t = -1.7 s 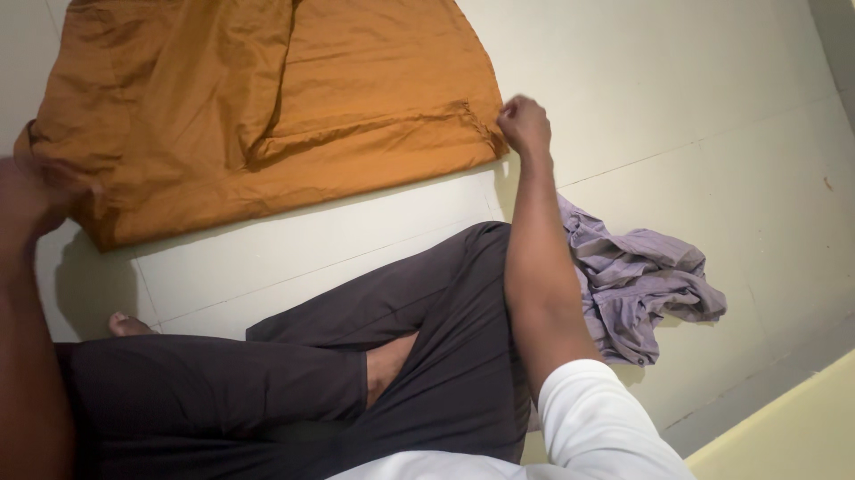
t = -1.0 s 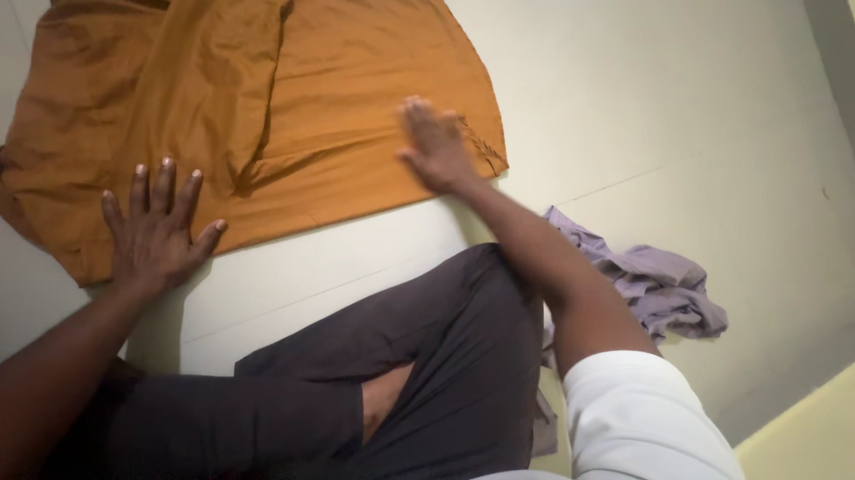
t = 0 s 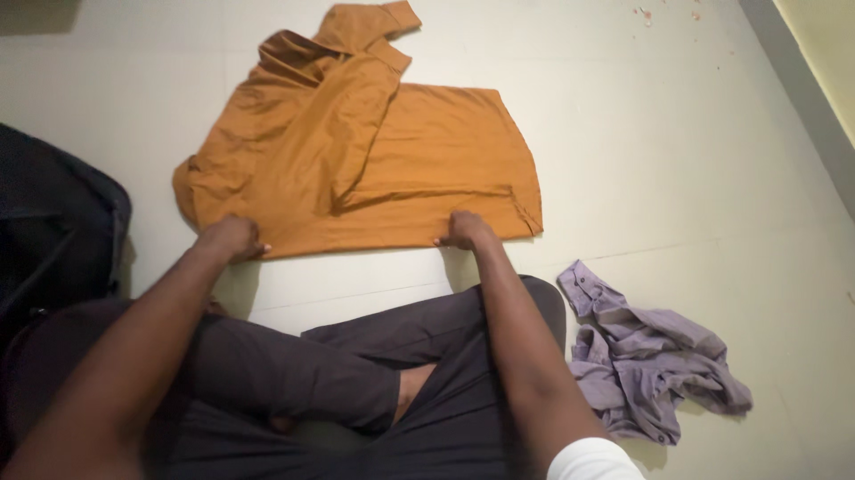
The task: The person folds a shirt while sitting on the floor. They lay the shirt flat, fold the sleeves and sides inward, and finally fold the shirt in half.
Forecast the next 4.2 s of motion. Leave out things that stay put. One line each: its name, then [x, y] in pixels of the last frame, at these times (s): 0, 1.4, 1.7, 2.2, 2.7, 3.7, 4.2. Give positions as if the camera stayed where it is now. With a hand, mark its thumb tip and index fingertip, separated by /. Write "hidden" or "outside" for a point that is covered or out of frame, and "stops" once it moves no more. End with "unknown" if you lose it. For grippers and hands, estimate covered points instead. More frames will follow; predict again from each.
orange long-sleeved shirt: [363, 163] [348, 157] [352, 143] [352, 160] [344, 167] [337, 150] [336, 155]
left hand: [267, 251]/[250, 247] [363, 50]/[349, 35] [399, 171]/[406, 144] [288, 208]/[279, 174] [258, 208]/[259, 202] [362, 173]/[346, 161] [339, 170]/[323, 153]
right hand: [440, 240]/[456, 226] [409, 168]/[418, 173] [462, 138]/[457, 147] [458, 163]/[473, 141] [490, 191]/[488, 173] [499, 196]/[502, 181] [498, 179]/[502, 172]

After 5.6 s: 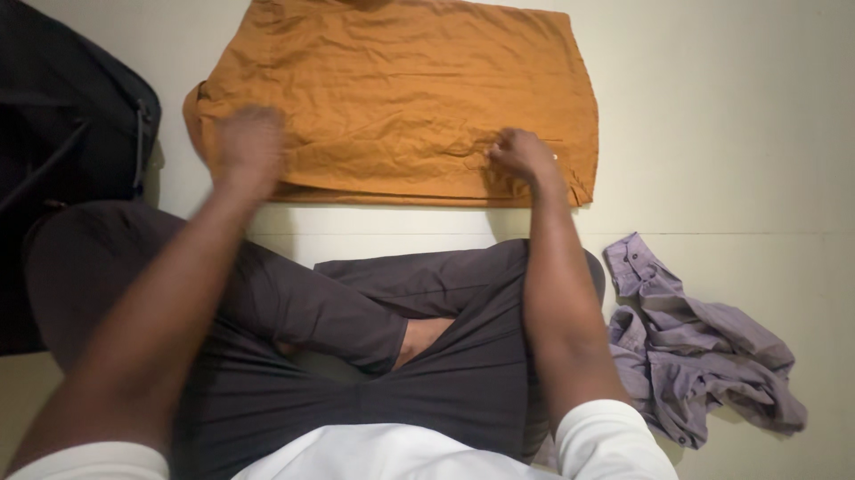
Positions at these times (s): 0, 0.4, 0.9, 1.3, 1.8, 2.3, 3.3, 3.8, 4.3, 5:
orange long-sleeved shirt: [394, 104] [396, 98] [393, 100] [397, 103] [402, 95] stops
left hand: [278, 140]/[274, 137] [426, 154]/[407, 111] [319, 127]/[288, 93] [322, 122]/[294, 87] [477, 157]/[466, 118] [316, 128]/[287, 94] [403, 144]/[392, 102] [408, 140]/[393, 98] [454, 155]/[446, 112] [311, 124]/[272, 84]
right hand: [488, 161]/[499, 158] [472, 175]/[497, 150] [474, 174]/[497, 151] [480, 171]/[497, 159] [478, 182]/[507, 161] [481, 182]/[510, 162] [493, 165]/[501, 128] [511, 180]/[523, 137] stops

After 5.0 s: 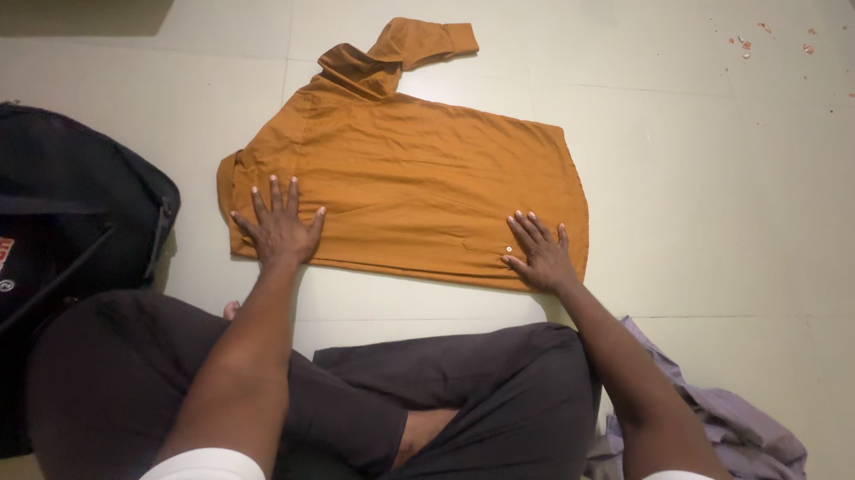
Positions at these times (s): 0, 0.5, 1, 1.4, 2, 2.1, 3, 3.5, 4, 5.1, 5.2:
orange long-sleeved shirt: [403, 184] [405, 191] [408, 194] [395, 205] [407, 218] [406, 221] [404, 219] [405, 208] [402, 210] [412, 237] [407, 241]
left hand: [322, 211]/[291, 179] [380, 226]/[360, 190] [341, 227]/[313, 199] [358, 254]/[332, 219] [351, 302]/[325, 254] [352, 304]/[325, 255] [318, 239]/[301, 215] [304, 149]/[275, 125] [318, 103]/[303, 100] [295, 184]/[289, 179] [285, 176]/[284, 168]
right hand: [504, 260]/[512, 221] [489, 233]/[503, 213] [455, 255]/[472, 216] [463, 268]/[474, 227] [466, 288]/[479, 241] [466, 288]/[479, 242] [536, 201]/[541, 201] [538, 144]/[534, 129] [540, 152]/[540, 146] [563, 234]/[563, 228] [566, 222]/[565, 218]

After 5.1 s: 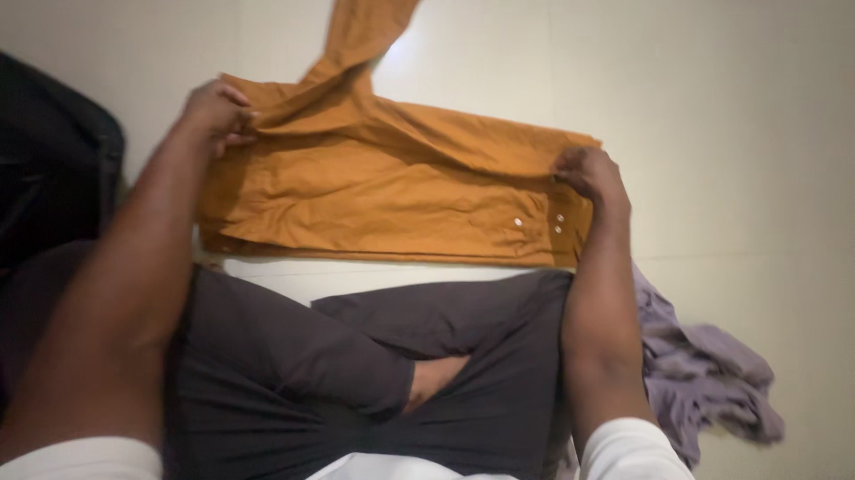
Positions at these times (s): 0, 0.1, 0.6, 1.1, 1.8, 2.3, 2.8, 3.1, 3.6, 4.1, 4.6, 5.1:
orange long-sleeved shirt: [394, 176] [388, 180] [370, 181] [370, 184] [362, 184] [366, 184] [392, 177] [386, 176] [364, 175] [363, 172] [378, 175] [385, 179]
left hand: [251, 111]/[244, 104] [238, 100]/[235, 90] [238, 132]/[238, 125] [222, 124]/[226, 112] [197, 102]/[209, 106] [211, 134]/[206, 99] [142, 60]/[146, 45] [275, 114]/[263, 100] [318, 137]/[293, 93] [317, 134]/[292, 92] [317, 139]/[293, 94] [374, 106]/[356, 61]
right hand: [560, 177]/[561, 170] [565, 162]/[564, 159] [561, 183]/[560, 178] [574, 171]/[573, 165] [575, 156]/[583, 160] [566, 159]/[573, 158] [593, 149]/[605, 137] [466, 130]/[468, 113] [508, 133]/[531, 102] [531, 130]/[560, 108] [488, 151]/[504, 135] [417, 199]/[428, 192]

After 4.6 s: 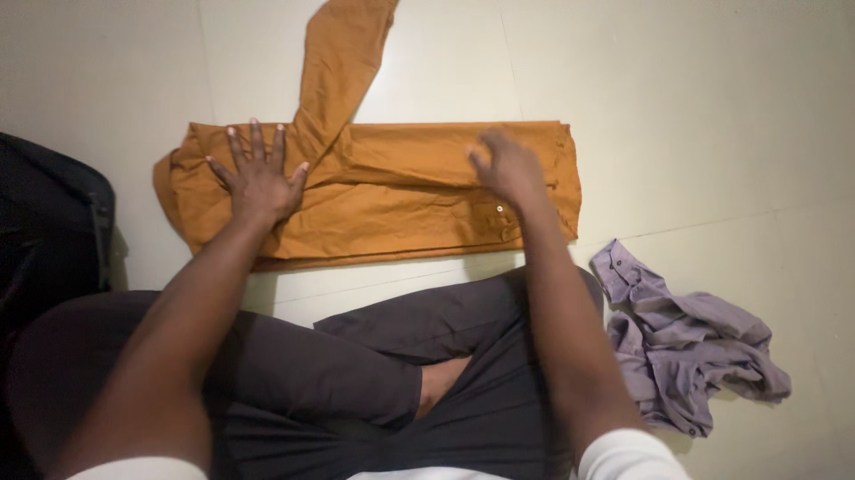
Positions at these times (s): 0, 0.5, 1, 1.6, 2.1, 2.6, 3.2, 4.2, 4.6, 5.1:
orange long-sleeved shirt: [371, 189] [383, 190] [370, 179] [395, 199] [362, 192] [359, 194] [371, 190] [376, 186] [363, 186] [357, 179]
left hand: [306, 163]/[278, 124] [356, 125]/[333, 85] [360, 51]/[360, 47] [284, 206]/[279, 200] [216, 150]/[199, 156] [213, 137]/[198, 142] [201, 137]/[181, 126] [209, 137]/[189, 103] [203, 134]/[182, 112] [304, 155]/[275, 119]
right hand: [470, 152]/[485, 134] [408, 208]/[419, 199] [405, 185]/[410, 175] [399, 321]/[374, 306] [585, 123]/[579, 123] [559, 121]/[567, 134] [570, 112]/[574, 120] [557, 138]/[572, 112] [556, 116]/[572, 105] [499, 123]/[524, 94]

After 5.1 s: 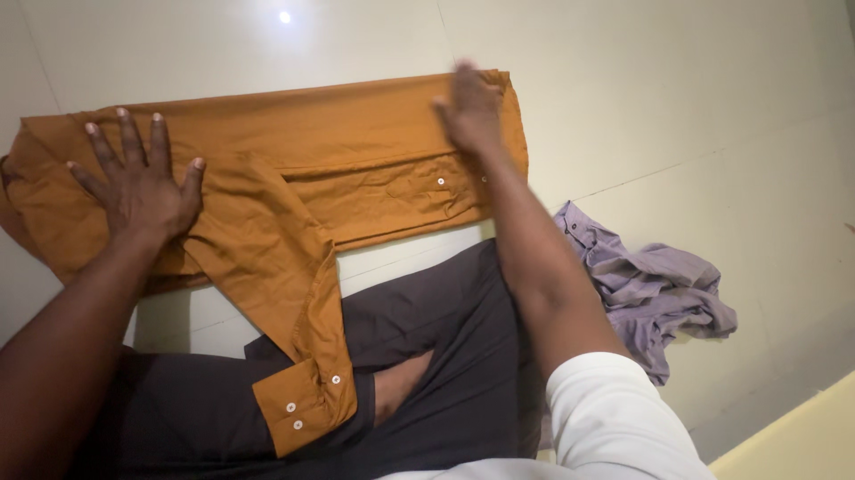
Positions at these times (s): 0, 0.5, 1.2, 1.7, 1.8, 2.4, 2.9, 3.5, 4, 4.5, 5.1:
orange long-sleeved shirt: [274, 180] [313, 172] [288, 171] [269, 162] [264, 166] [339, 151] [299, 151] [322, 153] [300, 160] [285, 145] [294, 153]
left hand: [199, 159]/[153, 115] [215, 150]/[167, 98] [216, 152]/[161, 104] [232, 167]/[186, 120] [232, 166]/[184, 119] [105, 98]/[97, 104] [166, 137]/[116, 104] [204, 216]/[178, 211] [219, 192]/[191, 166] [233, 141]/[230, 141] [179, 136]/[176, 125]
right hand: [435, 99]/[460, 62] [392, 124]/[409, 77] [355, 147]/[366, 94] [357, 133]/[366, 87] [373, 122]/[384, 78] [410, 121]/[426, 78] [343, 173]/[346, 119] [324, 343]/[283, 320] [367, 256]/[342, 248] [471, 53]/[483, 21] [480, 82]/[487, 74]

